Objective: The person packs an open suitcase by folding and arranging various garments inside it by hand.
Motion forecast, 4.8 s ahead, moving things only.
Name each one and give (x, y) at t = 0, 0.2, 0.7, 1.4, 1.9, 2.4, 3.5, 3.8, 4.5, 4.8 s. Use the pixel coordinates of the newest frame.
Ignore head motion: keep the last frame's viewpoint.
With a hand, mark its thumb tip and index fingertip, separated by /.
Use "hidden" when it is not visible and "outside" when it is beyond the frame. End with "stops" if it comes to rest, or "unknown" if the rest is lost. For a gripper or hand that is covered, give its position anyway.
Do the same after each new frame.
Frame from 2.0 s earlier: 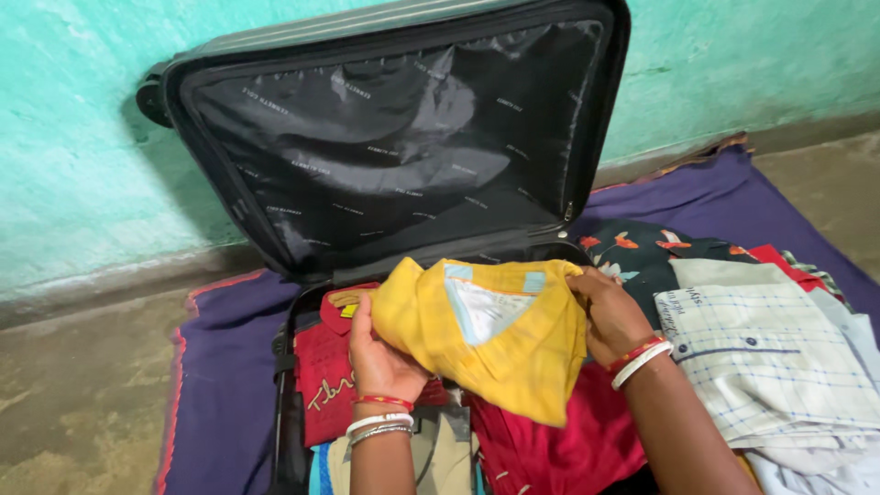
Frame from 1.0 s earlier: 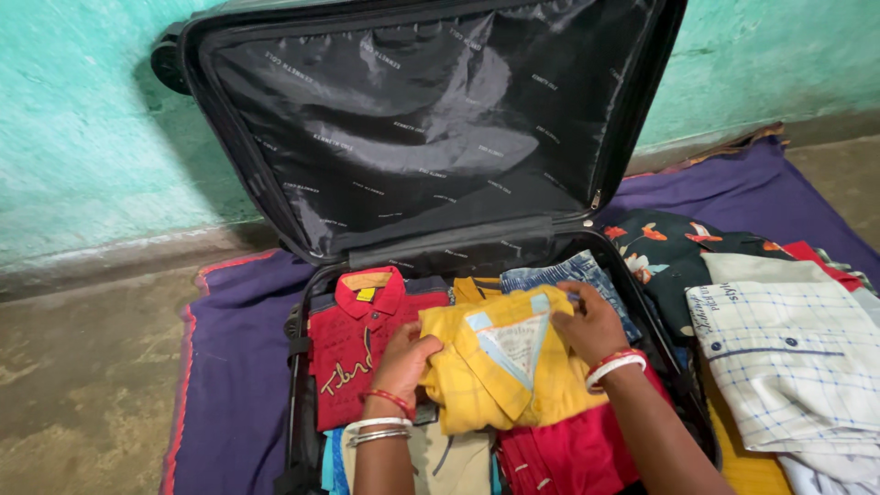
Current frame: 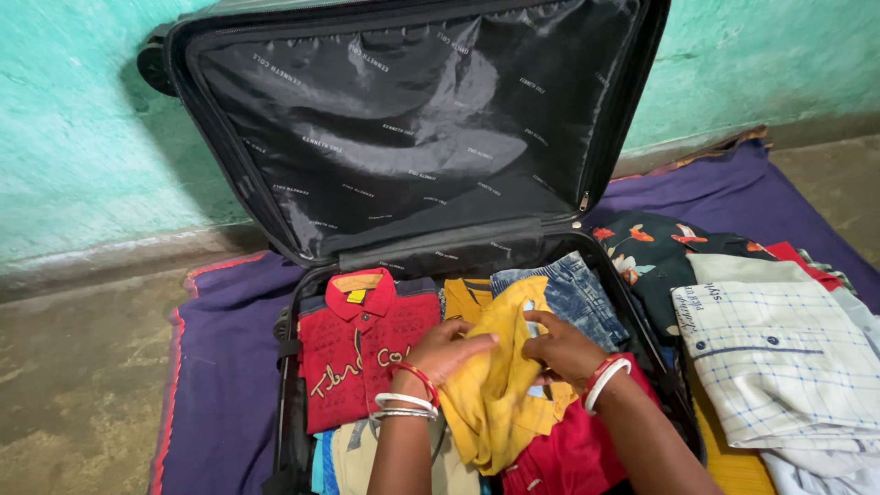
yellow checked shirt: (500, 377) (505, 368) (470, 343) (474, 343) (475, 339) (455, 332) (473, 343) (471, 348) (433, 346) (444, 347)
left hand: (491, 337)/(483, 338) (482, 343)/(475, 326) (371, 358)/(370, 341) (445, 333)/(411, 311) (446, 340)/(432, 318) (295, 313)/(312, 295) (498, 394)/(451, 324) (426, 358)/(413, 308) (253, 339)/(250, 313) (280, 336)/(285, 314)
right hand: (524, 347)/(526, 319) (539, 340)/(528, 306) (596, 306)/(582, 278) (572, 318)/(592, 290) (556, 363)/(578, 316) (602, 296)/(596, 265) (493, 342)/(494, 324) (459, 314)/(453, 292) (319, 298)/(300, 303) (354, 301)/(324, 301)

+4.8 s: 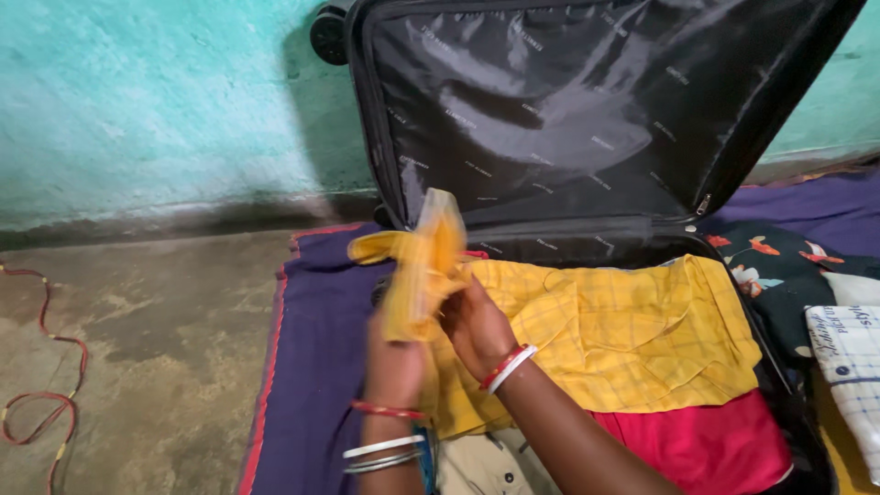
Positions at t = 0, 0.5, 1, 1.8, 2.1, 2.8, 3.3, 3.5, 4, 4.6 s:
yellow checked shirt: (557, 333) (537, 335) (535, 336) (571, 336) (570, 340) (573, 342) (571, 336) (580, 342) (572, 333) (570, 337)
left hand: (409, 295)/(412, 276) (389, 292)/(390, 279) (379, 293)/(376, 272) (482, 359)/(469, 272) (452, 329)/(447, 268) (418, 322)/(419, 283) (452, 345)/(450, 306) (482, 348)/(483, 307) (453, 333)/(407, 292) (396, 310)/(395, 308)
right hand: (469, 275)/(436, 271) (526, 300)/(533, 286) (547, 299)/(554, 302) (494, 265)/(474, 267) (509, 242)/(498, 239) (479, 267)/(467, 251) (523, 256)/(536, 241) (478, 271)/(478, 306) (480, 297)/(456, 273) (465, 310)/(443, 291)

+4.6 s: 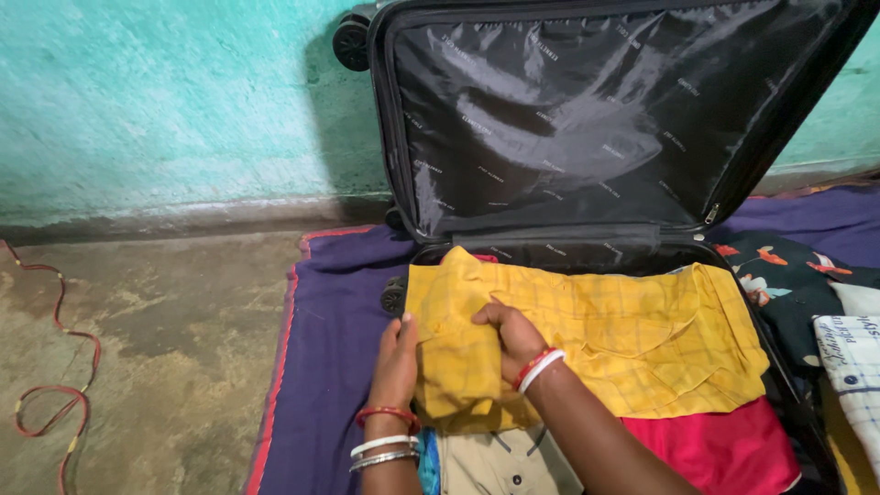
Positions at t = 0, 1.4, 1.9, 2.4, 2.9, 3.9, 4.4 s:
yellow checked shirt: (580, 341) (578, 344) (628, 341) (628, 344) (622, 342) (684, 337) (684, 332)
left hand: (409, 311)/(406, 309) (444, 328)/(423, 324) (541, 328)/(523, 291) (532, 317)/(527, 301) (543, 335)/(519, 336) (655, 338)/(629, 307) (667, 351)/(612, 325)
right hand: (477, 312)/(454, 293) (487, 348)/(490, 322) (575, 301)/(539, 302) (641, 320)/(645, 314) (579, 358)/(584, 333) (739, 350)/(762, 335) (729, 346)/(754, 320)

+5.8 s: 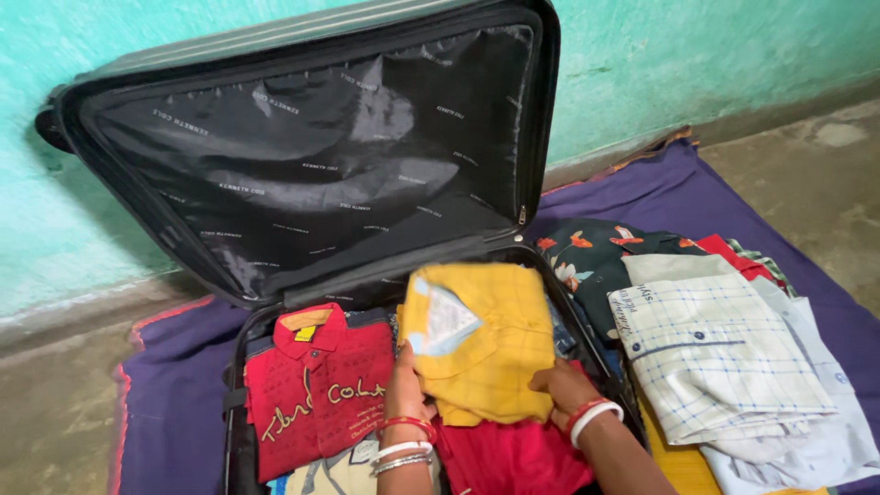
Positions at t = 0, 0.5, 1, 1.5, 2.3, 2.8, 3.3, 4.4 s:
yellow checked shirt: (478, 341) (483, 343) (481, 356) (476, 361) (477, 359) (478, 363) (458, 329) (456, 336)
left hand: (402, 341)/(423, 344) (445, 359)/(437, 344) (395, 344)/(370, 329) (410, 366)/(394, 372) (411, 360)/(400, 330) (428, 358)/(406, 357) (399, 327)/(371, 314) (434, 323)/(402, 298)
right hand: (533, 365)/(521, 347) (527, 352)/(530, 362) (525, 385)/(532, 392) (534, 334)/(546, 314) (537, 346)/(537, 330) (520, 360)/(543, 344) (512, 339)/(516, 317) (487, 304)/(497, 274)

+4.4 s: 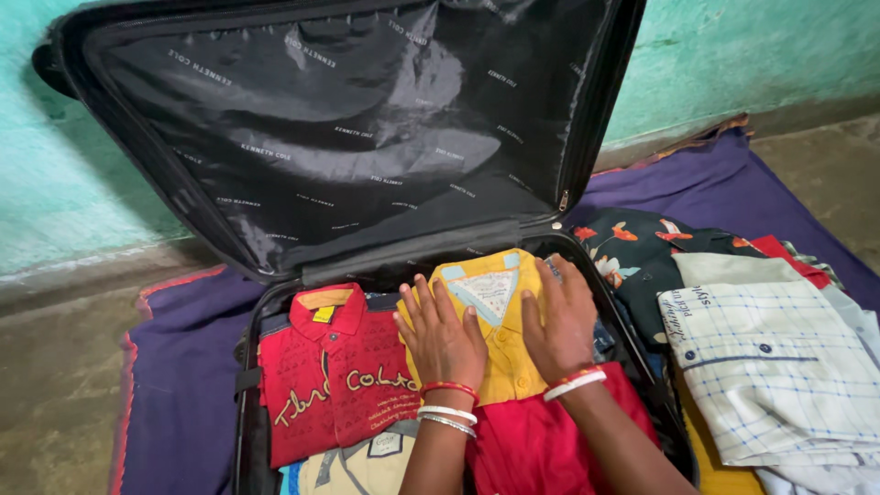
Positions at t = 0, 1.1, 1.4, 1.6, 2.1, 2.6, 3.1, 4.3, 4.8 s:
left hand: (469, 309)/(435, 279) (462, 302)/(431, 278) (462, 301)/(430, 278) (461, 302)/(430, 282) (464, 306)/(430, 283) (469, 323)/(419, 301) (466, 350)/(428, 315) (606, 310)/(556, 264) (739, 305)/(672, 262)
right hand: (529, 293)/(543, 261) (481, 306)/(486, 279) (492, 305)/(496, 278) (490, 304)/(493, 278) (496, 319)/(498, 289) (505, 334)/(509, 297) (498, 350)/(506, 310) (642, 285)/(638, 267) (819, 309)/(824, 297)

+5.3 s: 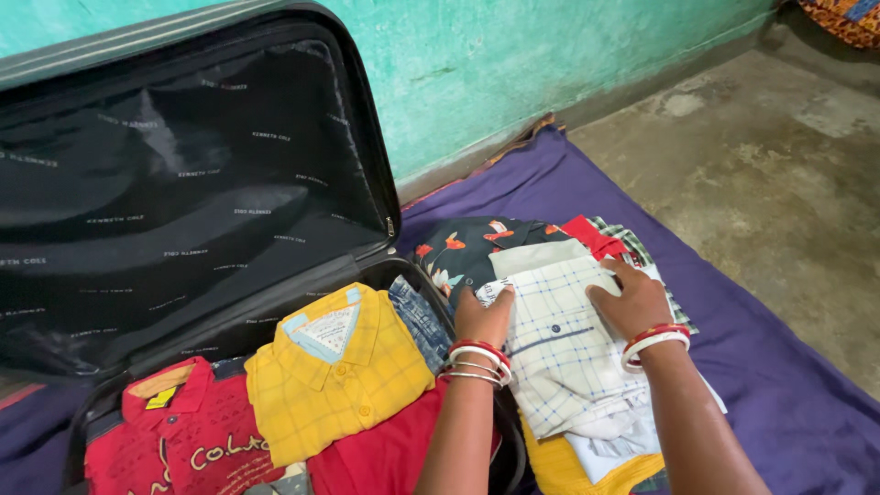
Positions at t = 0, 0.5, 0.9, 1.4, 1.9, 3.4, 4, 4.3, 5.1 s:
white shirt with blue checks: (567, 344) (570, 338) (498, 332) (428, 341) (340, 418) (291, 448) (300, 437) (301, 438) (266, 445)
left hand: (508, 286)/(469, 281) (518, 300)/(519, 286) (450, 285)/(451, 261) (307, 314)/(302, 298) (223, 381)/(299, 354) (113, 475)/(168, 438) (178, 450)/(137, 448) (315, 455)/(243, 432) outside/(63, 493)
right hand: (589, 289)/(604, 263) (574, 295)/(595, 255) (525, 292)/(509, 254) (410, 325)/(398, 296) (301, 440)/(309, 351) (384, 364)/(368, 342) (387, 345)/(384, 323) (342, 402)/(340, 368) (395, 363)/(409, 334)

